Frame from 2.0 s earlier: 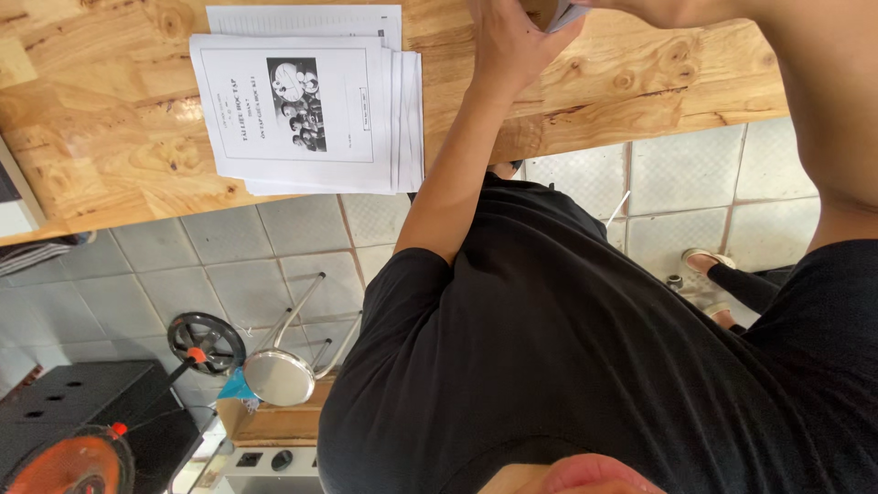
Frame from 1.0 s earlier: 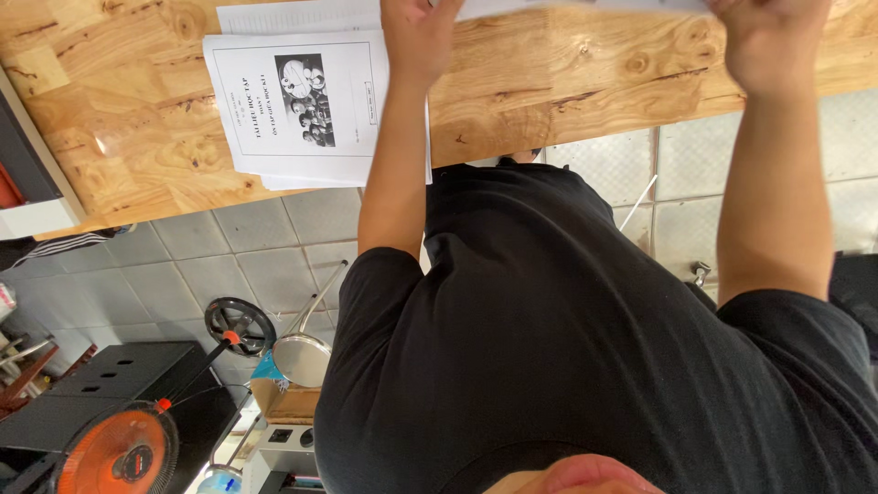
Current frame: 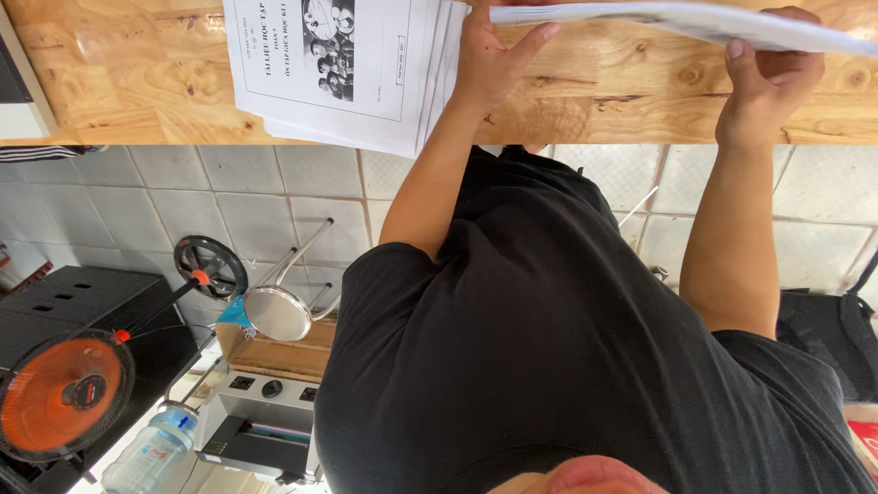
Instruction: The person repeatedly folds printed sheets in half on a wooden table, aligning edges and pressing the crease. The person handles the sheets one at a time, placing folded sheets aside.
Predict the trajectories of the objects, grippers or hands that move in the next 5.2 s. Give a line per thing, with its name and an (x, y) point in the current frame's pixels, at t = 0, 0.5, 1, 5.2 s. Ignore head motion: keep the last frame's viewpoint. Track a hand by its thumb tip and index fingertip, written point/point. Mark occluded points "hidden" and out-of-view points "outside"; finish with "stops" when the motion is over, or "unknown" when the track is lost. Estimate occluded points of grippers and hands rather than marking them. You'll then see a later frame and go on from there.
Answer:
thin stack of printed sheets: (679, 21) (671, 25) (654, 27) hidden
stack of printed sheets with cartoon cover: (329, 58) (329, 58) (329, 58) (486, 62)
left hand: (554, 30)/(538, 5) (556, 27)/(545, 12) (549, 21)/(541, 13) (526, 41)/outside
right hand: (734, 43)/(774, 14) (739, 42)/(776, 19) (736, 40)/(778, 10) (602, 60)/(618, 34)

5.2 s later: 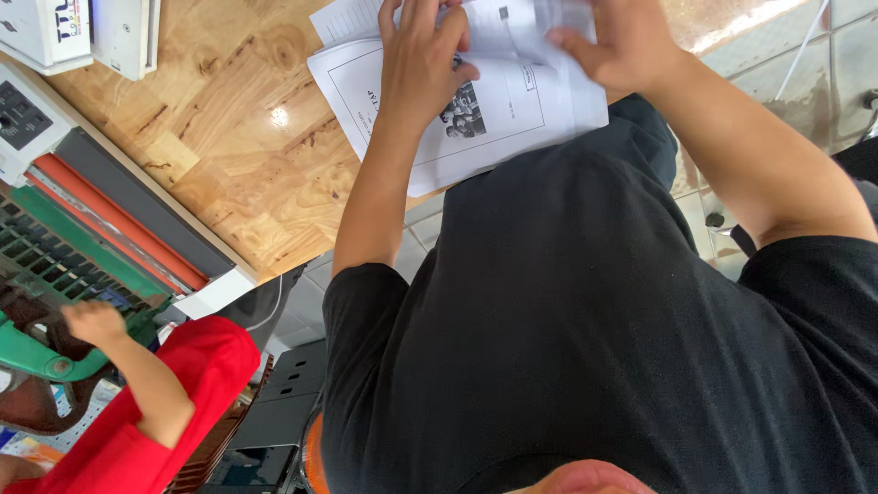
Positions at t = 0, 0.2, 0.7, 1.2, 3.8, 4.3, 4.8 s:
left hand: (476, 73)/(457, 47) (478, 71)/(463, 42) (478, 67)/(463, 39) (479, 69)/(464, 45) (481, 71)/(465, 44) (487, 73)/(470, 48) (493, 77)/(479, 46)

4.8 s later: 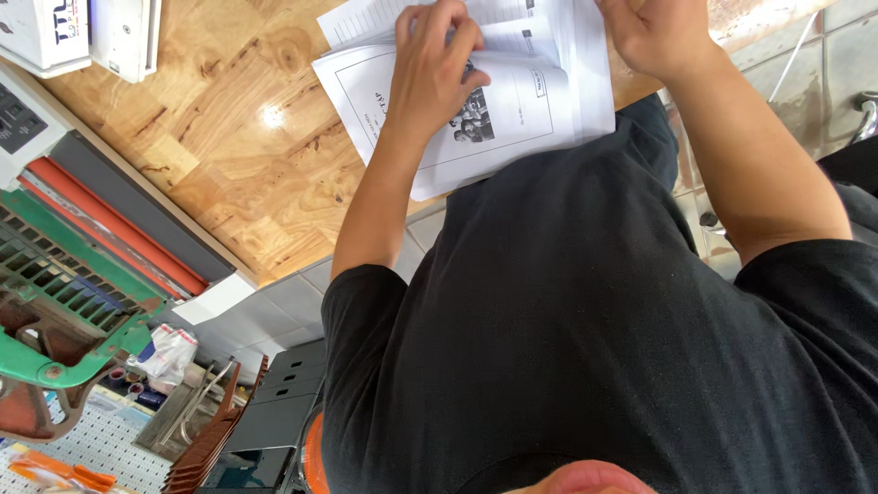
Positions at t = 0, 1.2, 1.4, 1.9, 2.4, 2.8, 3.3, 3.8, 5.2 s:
stack of printed sheets with cartoon cover: (469, 102) (470, 95) (472, 91) (473, 91) (472, 91) (476, 91) (470, 88) (404, 120) (277, 209)
left hand: (489, 79)/(475, 48) (489, 66)/(484, 43) (490, 59)/(485, 35) (490, 59)/(485, 38) (488, 61)/(485, 33) (490, 63)/(486, 34) (481, 56)/(490, 25) (338, 120)/(249, 121) (252, 228)/(240, 222)
right hand: (602, 7)/(610, 8) (560, 40)/(564, 1) (562, 42)/(560, 11) (556, 39)/(558, 9) (554, 37)/(546, 16) (556, 29)/outside (539, 87)/(546, 8) (487, 76)/(488, 65) (327, 194)/(333, 197)

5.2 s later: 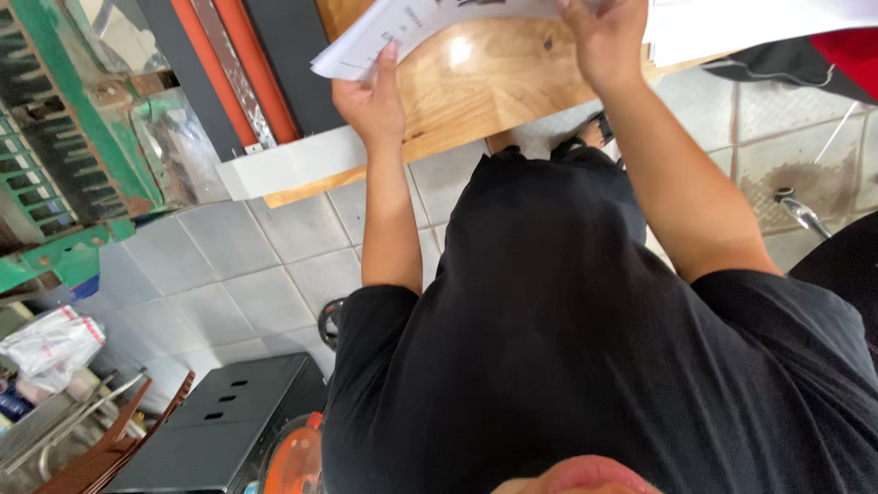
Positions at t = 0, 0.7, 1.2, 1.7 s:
stack of printed sheets with cartoon cover: (460, 11) (484, 25) (456, 12) outside
left hand: (388, 45)/(369, 33) (507, 45)/(437, 4) (498, 45)/(422, 12) (505, 50)/outside
right hand: outside/(571, 0) (539, 35)/outside (453, 33)/(460, 2) outside

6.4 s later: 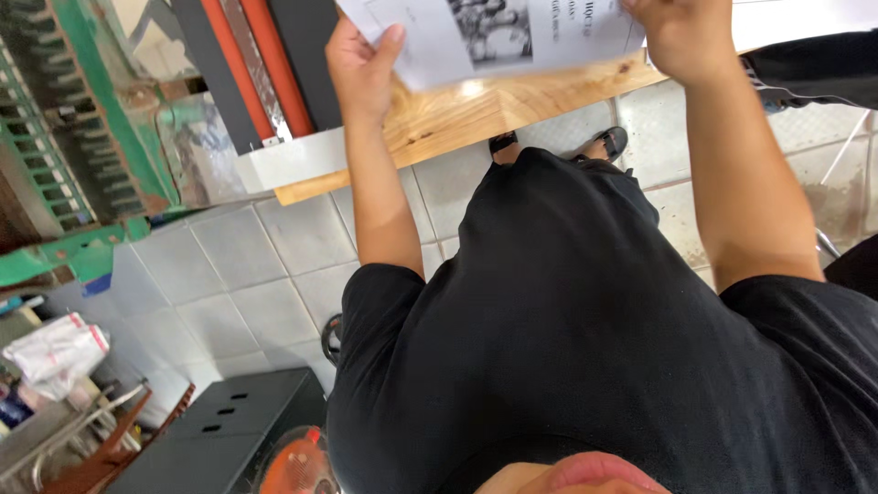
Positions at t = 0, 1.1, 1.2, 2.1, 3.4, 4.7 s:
stack of printed sheets with cartoon cover: (494, 30) (507, 32) (505, 33) (490, 30) (483, 7) (485, 8)
left hand: (395, 29)/(381, 6) (419, 65)/(399, 47) (412, 66)/(394, 47) (417, 64)/(384, 38) (410, 51)/(389, 30) (416, 50)/(381, 25)
right hand: (636, 1)/(639, 7) (580, 36)/outside (579, 36)/(597, 3) (584, 32)/outside outside outside

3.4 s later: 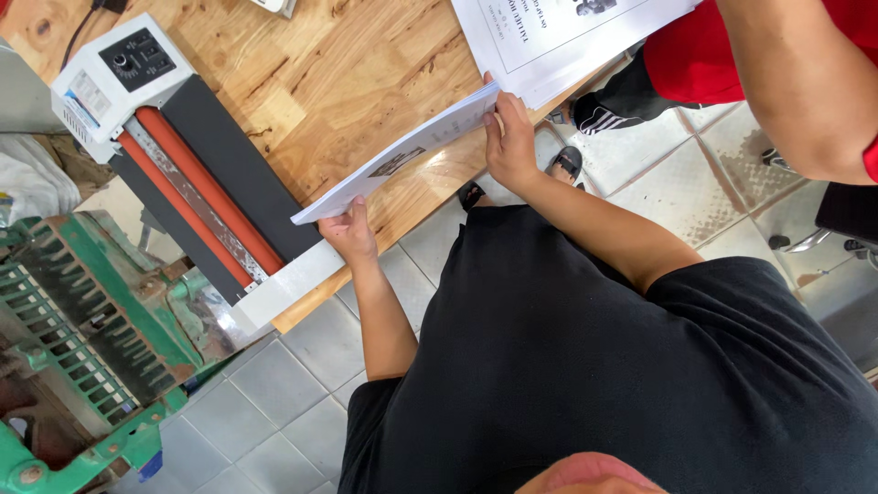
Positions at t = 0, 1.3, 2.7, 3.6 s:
left hand: (359, 196)/(339, 186) (363, 194)/(331, 185) (366, 201)/(347, 195) (365, 205)/(353, 199)
right hand: (490, 115)/(488, 74) (492, 115)/(487, 79) (493, 125)/(487, 91) (491, 130)/(485, 104)

